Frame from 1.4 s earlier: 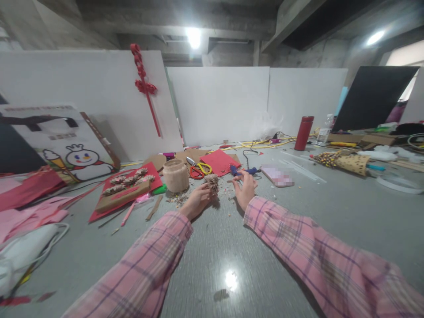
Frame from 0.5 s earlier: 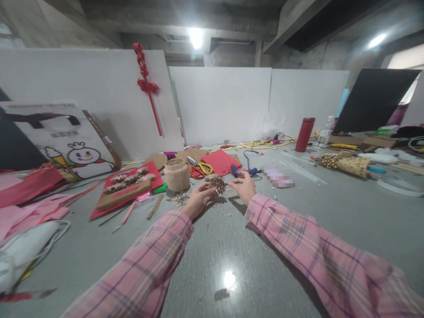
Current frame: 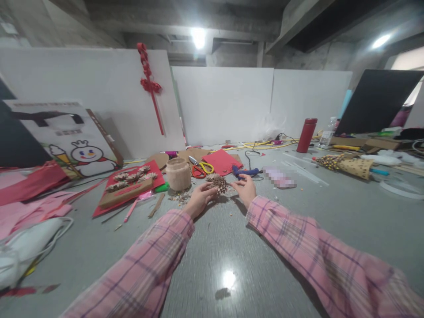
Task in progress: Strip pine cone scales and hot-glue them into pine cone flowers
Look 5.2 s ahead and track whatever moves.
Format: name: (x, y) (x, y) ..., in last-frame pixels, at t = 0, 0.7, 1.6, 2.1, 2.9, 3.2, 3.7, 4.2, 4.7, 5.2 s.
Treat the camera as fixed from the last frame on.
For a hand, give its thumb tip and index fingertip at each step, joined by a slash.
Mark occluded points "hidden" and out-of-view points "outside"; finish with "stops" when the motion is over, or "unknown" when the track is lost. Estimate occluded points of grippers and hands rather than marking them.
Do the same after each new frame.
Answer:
left hand: (218, 190)/(215, 184) (218, 188)/(217, 185) (218, 189)/(215, 186) (218, 189)/(215, 184) (215, 185)/(217, 184) (217, 189)/(216, 185) (219, 192)/(218, 190) (223, 191)/(224, 187) (220, 186)/(219, 190) (210, 180)/(209, 181)
right hand: (231, 183)/(239, 176) (230, 184)/(238, 177) (230, 185)/(238, 178) (230, 184)/(238, 178) (231, 183)/(239, 178) (232, 183)/(239, 178) (234, 182)/(241, 178) (228, 184)/(234, 178) (221, 189)/(227, 182) (243, 171)/(240, 169)

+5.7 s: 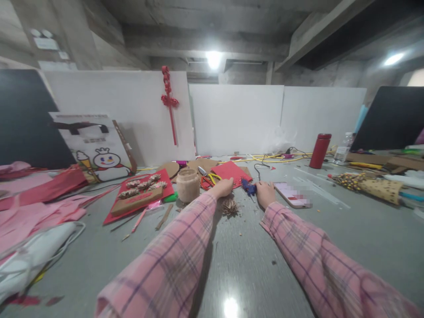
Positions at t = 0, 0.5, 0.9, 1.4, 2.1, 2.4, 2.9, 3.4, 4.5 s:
blue hot glue gun: (250, 187) (248, 183) (247, 181) (261, 171) (261, 180) (264, 182) (257, 182) (254, 183) (253, 184)
left hand: (232, 186)/(232, 185) (232, 188)/(233, 186) (231, 188)/(232, 185) (233, 187)/(233, 186) (224, 189)/(226, 189) (225, 191)/(224, 190) (227, 192)/(226, 192) (224, 191)/(219, 187) (225, 192)/(221, 193)
right hand: (259, 189)/(255, 188) (258, 187)/(253, 181) (256, 186)/(252, 179) (263, 181)/(263, 177) (262, 187)/(263, 186) (257, 188)/(265, 189) (250, 190)/(261, 189) (250, 193)/(256, 190) (254, 194)/(256, 191)

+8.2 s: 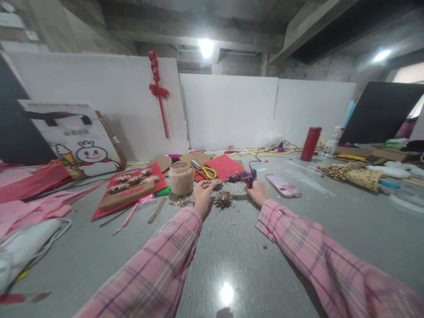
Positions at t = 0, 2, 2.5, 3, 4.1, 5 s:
left hand: (217, 184)/(213, 185) (217, 184)/(212, 184) (217, 184)/(212, 184) (218, 185)/(213, 185) (214, 181)/(211, 179) (222, 184)/(220, 178)
right hand: (247, 187)/(248, 184) (247, 186)/(247, 184) (248, 186)/(247, 183) (247, 185)/(248, 182) (250, 179)/(246, 173) (224, 184)/(222, 174)

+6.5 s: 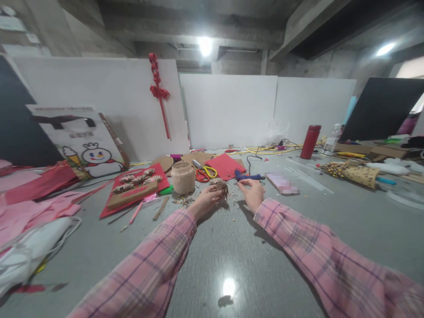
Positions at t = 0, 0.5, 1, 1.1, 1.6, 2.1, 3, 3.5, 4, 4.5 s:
right hand: (239, 183)/(239, 185) (235, 183)/(234, 186) (233, 183)/(232, 189) stops

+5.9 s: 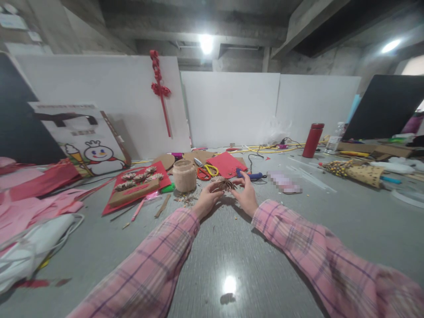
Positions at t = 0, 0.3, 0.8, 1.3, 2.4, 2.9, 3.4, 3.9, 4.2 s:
brown pine cone flower: (225, 185) (223, 188) (222, 189) (207, 183) (226, 196) stops
twine-wrapped jar: (185, 176) (185, 176) (185, 176) (185, 176) hidden (221, 168) stops
left hand: (225, 195)/(224, 183) (224, 195)/(223, 183) (224, 194)/(224, 184) (209, 183)/(203, 178) unknown
right hand: (230, 189)/(239, 171) (230, 193)/(232, 174) (228, 194)/(231, 175) (236, 188)/(238, 176) (233, 168)/(230, 168) (234, 161)/(229, 164) (226, 176)/(223, 181) (226, 173)/(221, 175) (225, 170)/(223, 173)

